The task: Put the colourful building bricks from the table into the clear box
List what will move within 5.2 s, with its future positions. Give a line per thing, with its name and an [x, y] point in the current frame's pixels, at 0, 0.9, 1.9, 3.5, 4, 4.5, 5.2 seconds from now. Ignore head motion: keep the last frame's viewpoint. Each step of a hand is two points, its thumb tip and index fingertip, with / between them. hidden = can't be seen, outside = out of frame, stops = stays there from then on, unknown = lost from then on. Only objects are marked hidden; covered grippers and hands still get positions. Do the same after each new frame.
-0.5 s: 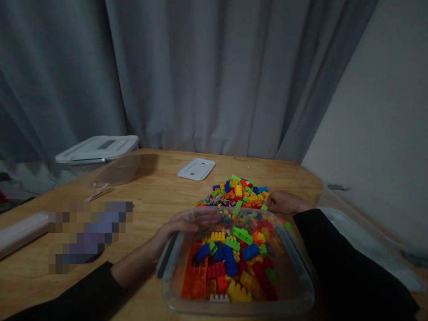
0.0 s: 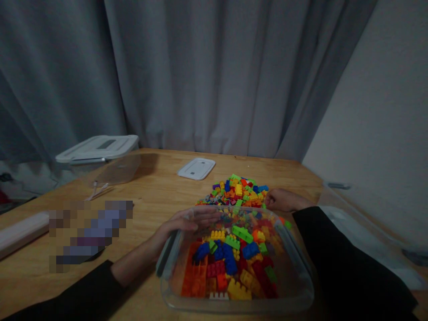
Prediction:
right hand: [273, 207]/[274, 208] [272, 207]/[272, 209] [269, 202]/[270, 205] [261, 193]/[260, 195] [268, 200]/[265, 197] [265, 198]/[265, 199] [267, 200]/[269, 203]

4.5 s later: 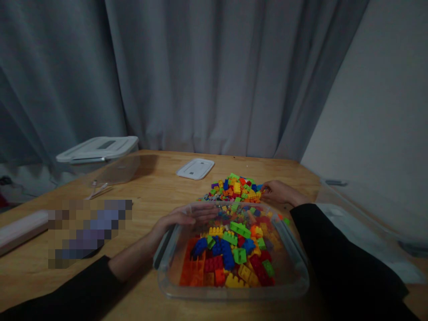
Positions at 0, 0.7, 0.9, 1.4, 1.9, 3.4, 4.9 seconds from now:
small yellow brick: hidden hidden hidden hidden [237, 212] hidden [238, 242]
small orange brick: [281, 217] [281, 217] [281, 217] [281, 217] hidden hidden [274, 210]
small green brick: [287, 221] [287, 221] [287, 221] [287, 221] hidden hidden [278, 212]
right hand: [263, 196]/[263, 197] [265, 198]/[267, 200] [265, 196]/[268, 201] [261, 183]/[259, 184] [246, 213]/[236, 212] [246, 231]/[232, 230] [275, 214]/[272, 211]

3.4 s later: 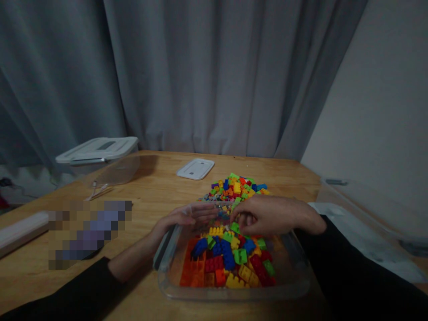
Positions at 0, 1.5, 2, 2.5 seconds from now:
right hand: [246, 232]/[232, 230] [275, 214]/[272, 211] [274, 211]/[269, 205] [273, 198]/[272, 198]

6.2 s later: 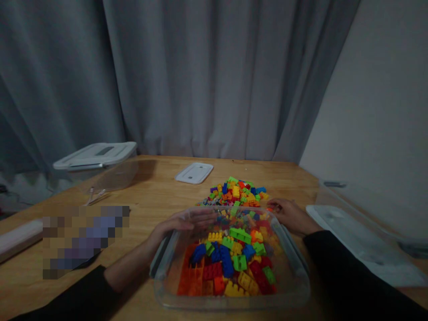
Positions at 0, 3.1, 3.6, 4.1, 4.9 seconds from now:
small orange brick: [271, 210] [273, 204] [269, 203] [267, 185] [226, 235]
right hand: [271, 212]/[267, 206] [265, 205]/[271, 206] [263, 204]/[269, 201] [259, 191]/[267, 185] [228, 248]/[225, 237]

